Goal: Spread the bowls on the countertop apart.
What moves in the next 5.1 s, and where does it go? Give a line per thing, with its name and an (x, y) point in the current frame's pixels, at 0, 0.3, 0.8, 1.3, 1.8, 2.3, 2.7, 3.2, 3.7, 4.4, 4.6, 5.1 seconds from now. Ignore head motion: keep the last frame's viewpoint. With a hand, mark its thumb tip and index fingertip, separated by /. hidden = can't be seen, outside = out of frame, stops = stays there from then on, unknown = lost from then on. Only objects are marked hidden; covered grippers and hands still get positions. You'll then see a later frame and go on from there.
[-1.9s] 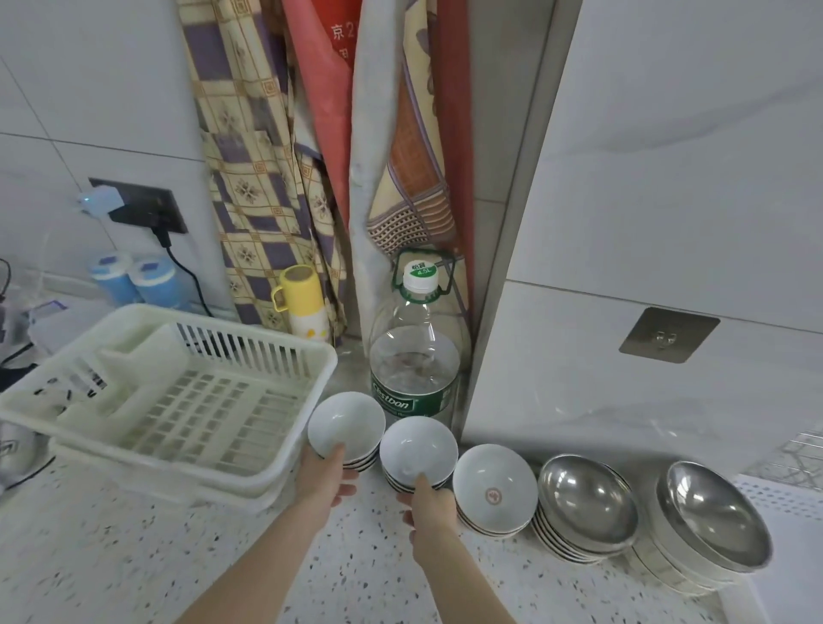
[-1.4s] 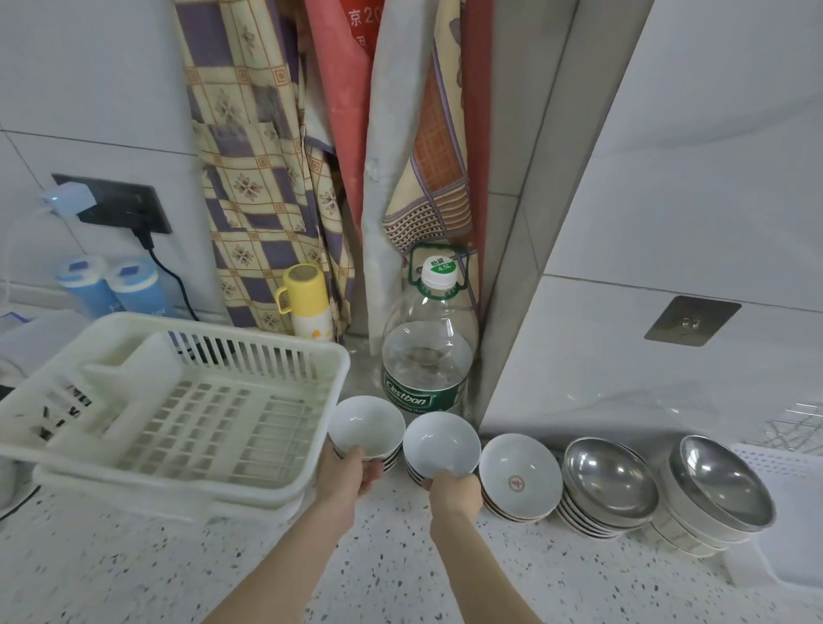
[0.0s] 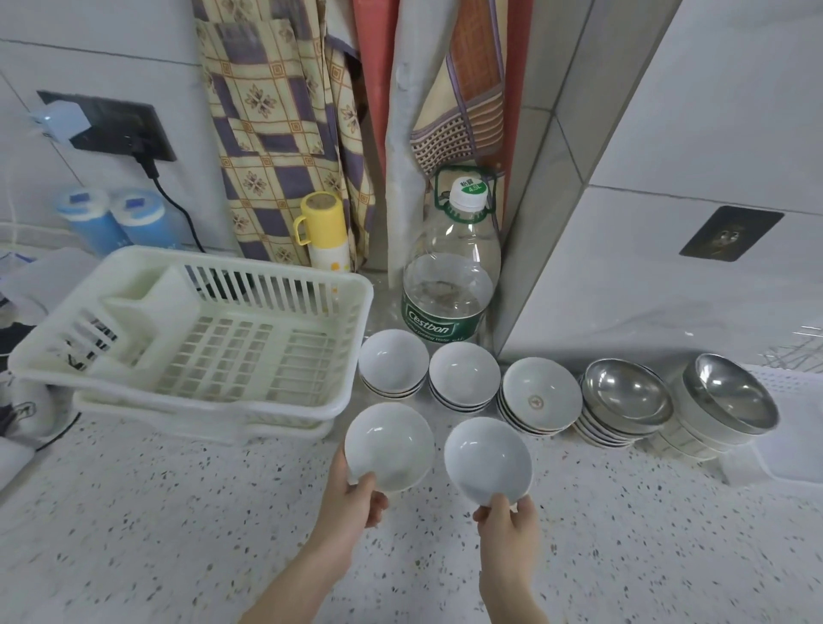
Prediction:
bluish-white ceramic bowl: (487, 461) (466, 458) (463, 455) stops
bluish-white ceramic bowl: (393, 360) (393, 360) (393, 360) (393, 360) (393, 360) (393, 360) (395, 362) (405, 363) (405, 411) (318, 499) (297, 529) (225, 531)
white ceramic bowl: (464, 373) (464, 373) (464, 373) (464, 373) (464, 373) (464, 373) (465, 375) (484, 372) (500, 427) (426, 499) (416, 532) (360, 550)
left hand: (372, 478)/(362, 434) (361, 480)/(354, 439) (361, 472)/(352, 434) (372, 458)/(359, 436) (390, 412)/(365, 394) (393, 373)/(375, 371) (392, 386)/(387, 365) (401, 388)/(379, 352) (396, 441)/(378, 387) (301, 542)/(284, 482) (282, 576)/(266, 515) (212, 585)/(198, 524)
right hand: (497, 501)/(493, 483) (479, 498)/(478, 477) (479, 490)/(479, 463) (480, 491)/(478, 472) (489, 421)/(480, 429) (470, 400)/(460, 412) (473, 404)/(464, 400) (486, 414)/(479, 407) (502, 482)/(495, 473) (434, 554)/(424, 540) (428, 587)/(416, 571) (377, 601)/(373, 570)

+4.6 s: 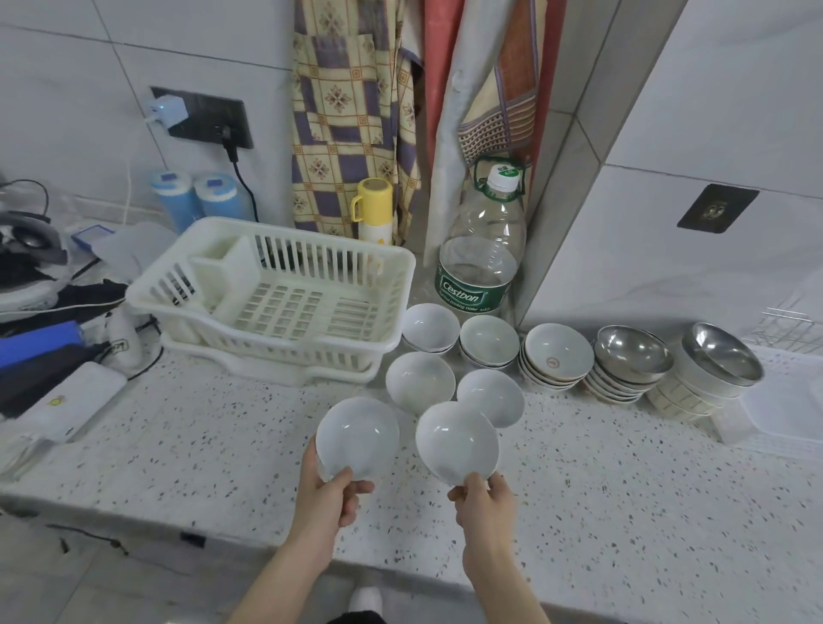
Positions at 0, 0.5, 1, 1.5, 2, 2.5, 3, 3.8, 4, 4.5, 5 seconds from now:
bluish-white ceramic bowl: (358, 439) (298, 439) (258, 407) (262, 399) stops
white ceramic bowl: (458, 443) (411, 456) (343, 423) (341, 418) (339, 414) stops
left hand: (347, 473)/(333, 426) (289, 478)/(276, 432) (245, 439)/(240, 398) (249, 427)/(247, 388) (249, 430)/(244, 391) (253, 429)/(247, 390) (249, 412)/(221, 389) (430, 360)/(436, 366) (436, 349)/(437, 344) (420, 341)/(412, 338) (416, 342)/(410, 326)
right hand: (467, 486)/(457, 474) (425, 496)/(420, 475) (351, 461)/(358, 437) (347, 457)/(355, 433) (348, 451)/(353, 432) (347, 449)/(349, 431) (348, 435)/(360, 433) (523, 362)/(513, 367) (520, 360)/(505, 370) (499, 356)/(495, 375) (501, 366)/(495, 360)

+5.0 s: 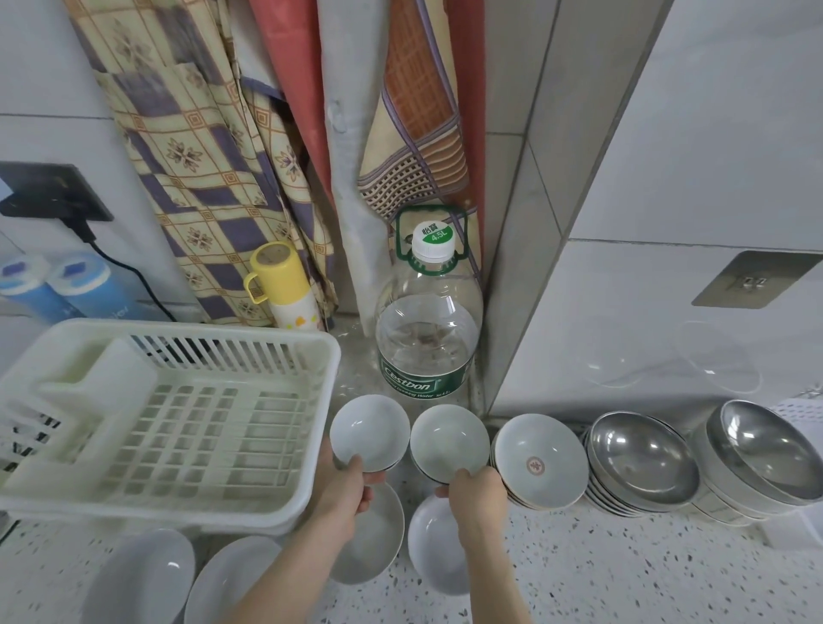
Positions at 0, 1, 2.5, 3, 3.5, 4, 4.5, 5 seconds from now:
bluish-white ceramic bowl: (369, 432) (376, 442) outside outside outside outside stops
greenish-white ceramic bowl: (450, 443) (477, 454) outside outside outside outside stops
left hand: (353, 457)/(345, 431) (361, 473)/(347, 433) outside outside outside/(301, 623) outside outside (524, 499)/(478, 473)
right hand: (467, 481)/(456, 479) (491, 505)/(485, 474) outside outside outside outside outside (637, 613)/(625, 594)

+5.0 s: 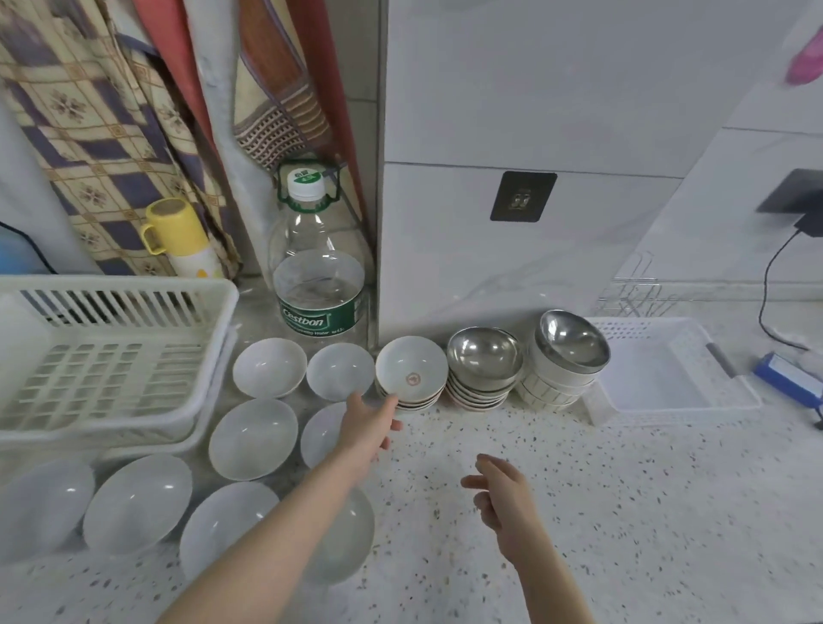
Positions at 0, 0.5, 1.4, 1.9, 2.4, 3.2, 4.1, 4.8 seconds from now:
white bowl with red emblem: (411, 368) (411, 368) (358, 372) (341, 388) (328, 410) (327, 446) (335, 469) (423, 532)
cream ceramic bowl: hidden hidden (418, 370) (412, 372) (416, 377) (427, 457) stops
left hand: (394, 392)/(364, 385) (390, 386)/(371, 353) (343, 400)/(327, 365) (328, 417)/(314, 381) (314, 442)/(296, 406) (313, 484)/(306, 446) (316, 502)/(303, 459) (386, 555)/(387, 498)
right hand: (479, 466)/(476, 458) (450, 433)/(454, 424) (427, 386)/(422, 399) (430, 403)/(420, 392) (429, 412)/(423, 395) (450, 485)/(443, 459) (441, 466)/(445, 453) (456, 542)/(451, 530)

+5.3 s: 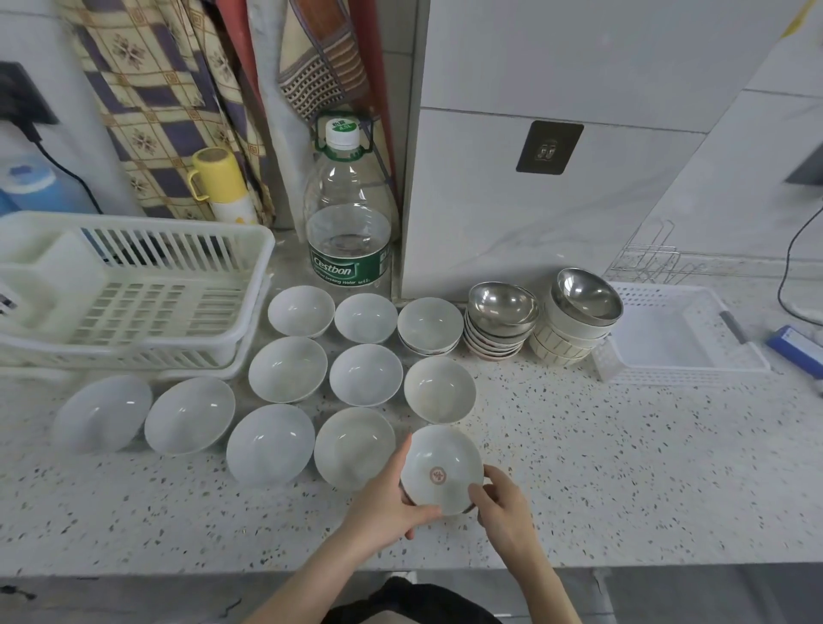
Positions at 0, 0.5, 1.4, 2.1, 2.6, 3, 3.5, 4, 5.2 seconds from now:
white ceramic bowl: (430, 324) (430, 324) (430, 324) (428, 327) (425, 321) (428, 342) (432, 419) (445, 411) (529, 471)
stainless steel bowl: (502, 308) (502, 308) (502, 308) (503, 307) (512, 293) (550, 331) (547, 425) (514, 396) (510, 392)
right hand: (472, 487)/(465, 472) (468, 488)/(462, 468) (531, 321)/(541, 325) (521, 322)/(534, 304) (532, 315)/(544, 288) (561, 369)/(585, 338) (560, 464)/(583, 432) (536, 425)/(545, 393) (566, 478)/(552, 466)

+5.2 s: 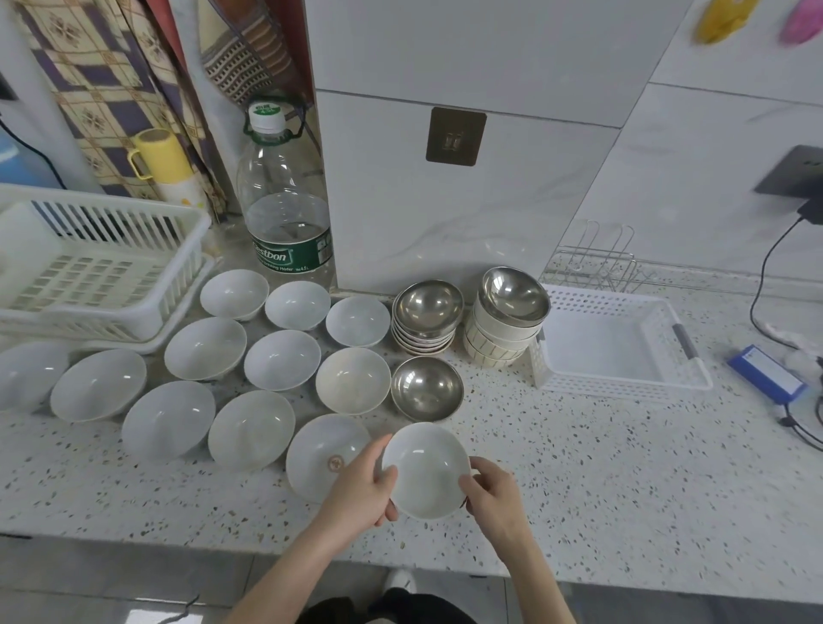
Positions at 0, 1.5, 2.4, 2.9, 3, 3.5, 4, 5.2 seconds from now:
white ceramic bowl: (426, 470) (413, 458) stops
stainless steel bowl: (428, 309) (428, 309) (428, 309) (425, 309) (415, 290) (352, 297) (336, 315) (499, 399)
pale blue-white ceramic bowl: hidden hidden hidden hidden (429, 317) (429, 317) (425, 312) (595, 392)
left hand: (396, 466)/(400, 432) (408, 426)/(386, 395) (410, 324)/(387, 305) (407, 306)/(403, 294) (395, 296)/(395, 283) (337, 306)/(339, 295) (321, 320)/(315, 312) (486, 414)/(463, 373)
right hand: (462, 480)/(449, 467) (465, 438)/(462, 439) (476, 399)/(470, 397) (470, 382)/(463, 382) (469, 370)/(461, 370) (444, 329)/(450, 325) (450, 331)/(452, 312) (616, 431)/(618, 397)

